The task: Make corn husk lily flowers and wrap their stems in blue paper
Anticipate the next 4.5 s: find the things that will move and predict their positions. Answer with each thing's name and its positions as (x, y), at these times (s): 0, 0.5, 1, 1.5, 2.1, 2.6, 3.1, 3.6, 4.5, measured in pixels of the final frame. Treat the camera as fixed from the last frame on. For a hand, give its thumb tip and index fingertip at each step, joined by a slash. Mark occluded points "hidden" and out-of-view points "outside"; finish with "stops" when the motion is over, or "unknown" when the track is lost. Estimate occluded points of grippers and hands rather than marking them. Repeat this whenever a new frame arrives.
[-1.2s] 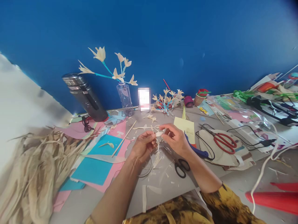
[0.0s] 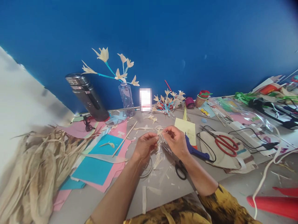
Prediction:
small corn husk flower: (159, 133) (159, 134) (155, 135) (146, 144) (156, 136) (152, 135) (145, 127) (144, 128) (152, 134)
left hand: (161, 138)/(156, 138) (160, 137)/(156, 139) (159, 138)/(156, 139) (155, 148)/(152, 148) (157, 137)/(157, 138) (151, 134)/(153, 135) (147, 129)/(145, 131) (146, 129)/(144, 132) (154, 134)/(153, 135)
right hand: (164, 133)/(164, 134) (163, 134)/(163, 135) (164, 135)/(163, 136) (169, 133)/(169, 136) (169, 133)/(169, 136) (168, 133)/(164, 141) (163, 126)/(161, 126) (161, 124)/(159, 125) (162, 128)/(160, 128)

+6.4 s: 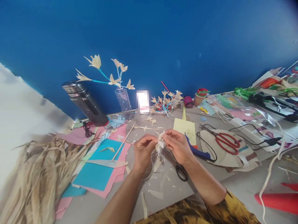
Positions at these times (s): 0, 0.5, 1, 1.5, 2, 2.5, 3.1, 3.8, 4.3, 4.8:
small corn husk flower: (160, 141) (160, 139) (161, 140) (153, 133) (152, 132) (158, 136) (161, 140) stops
left hand: (158, 140)/(157, 142) (160, 141)/(158, 142) (161, 142)/(158, 144) (153, 138)/(150, 139) (152, 137)/(150, 139) (158, 140)/(156, 142) (162, 145)/(160, 145) (163, 142)/(160, 143) stops
right hand: (163, 135)/(163, 137) (163, 138)/(164, 139) (164, 138)/(164, 139) (166, 159)/(167, 156) (168, 143)/(169, 146) (159, 143)/(160, 146) (165, 143)/(165, 144) (169, 138)/(168, 142) (169, 138)/(168, 141) (164, 143)/(166, 143)

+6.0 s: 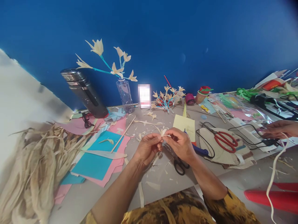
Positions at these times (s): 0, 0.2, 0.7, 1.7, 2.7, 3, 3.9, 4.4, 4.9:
right hand: (164, 137)/(164, 139) (165, 136)/(164, 138) (165, 136)/(165, 138) (166, 139)/(166, 141) (166, 137)/(165, 142) (166, 138)/(166, 143) (165, 139)/(164, 142) (166, 145)/(164, 148) (170, 144)/(168, 146)

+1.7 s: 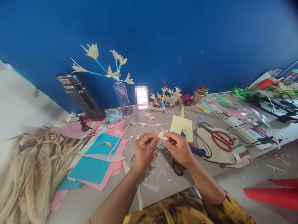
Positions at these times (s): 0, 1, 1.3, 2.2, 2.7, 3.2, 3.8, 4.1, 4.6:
small corn husk flower: (162, 135) (163, 135) (163, 136) (160, 134) (155, 132) (156, 134) (161, 137) (162, 138) (167, 143)
blue hot glue gun: (193, 149) (193, 149) (193, 149) (193, 149) (193, 149) (193, 149) (187, 144) (188, 143) (192, 143)
left hand: (158, 139)/(159, 140) (161, 139)/(161, 141) (161, 139)/(160, 141) (158, 138)/(157, 140) (157, 136)/(154, 138) (157, 136)/(154, 138) (157, 138)/(157, 140) (157, 138)/(158, 140) (162, 141)/(164, 144)
right hand: (164, 140)/(164, 143) (164, 139)/(163, 144) (163, 139)/(164, 144) (163, 140)/(162, 144) (164, 146)/(162, 149) (167, 145)/(166, 147) (195, 150)/(190, 140) (193, 149)/(188, 142) (197, 152)/(190, 142)

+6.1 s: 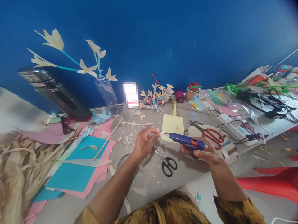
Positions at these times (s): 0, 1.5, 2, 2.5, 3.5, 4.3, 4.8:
small corn husk flower: (163, 136) (163, 139) (163, 139) (160, 132) (166, 139) (167, 144) (169, 144)
blue hot glue gun: (187, 142) (185, 144) (186, 144) (190, 147) (179, 144) stops
left hand: (159, 134)/(159, 137) (160, 135)/(160, 138) (161, 136)/(161, 139) (161, 134)/(158, 134) (166, 140)/(164, 139) (167, 145)/(165, 146) (169, 148)/(165, 147)
right hand: (194, 153)/(184, 151) (191, 155)/(187, 154) (191, 155)/(186, 153) (191, 160)/(185, 149) (167, 140)/(167, 141) (167, 143)/(168, 144) (167, 145)/(168, 145)

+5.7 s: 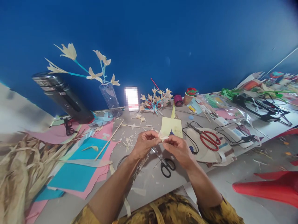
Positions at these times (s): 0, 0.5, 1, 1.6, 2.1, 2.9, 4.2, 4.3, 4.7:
small corn husk flower: (162, 136) (158, 133) (155, 128) (154, 129) (155, 129) (155, 129) (162, 137) stops
left hand: (163, 141)/(159, 140) (160, 138)/(156, 137) (156, 132)/(154, 133) (155, 132)/(153, 134) (155, 132)/(154, 134) (156, 132)/(153, 132) (163, 138)/(161, 137) (164, 138)/(161, 138) (164, 140)/(161, 140)
right hand: (163, 144)/(164, 146) (159, 171)/(160, 174) (156, 178)/(157, 181) (156, 179)/(157, 182) (159, 175)/(160, 179) (162, 173)/(163, 176) (164, 138)/(163, 138) stops

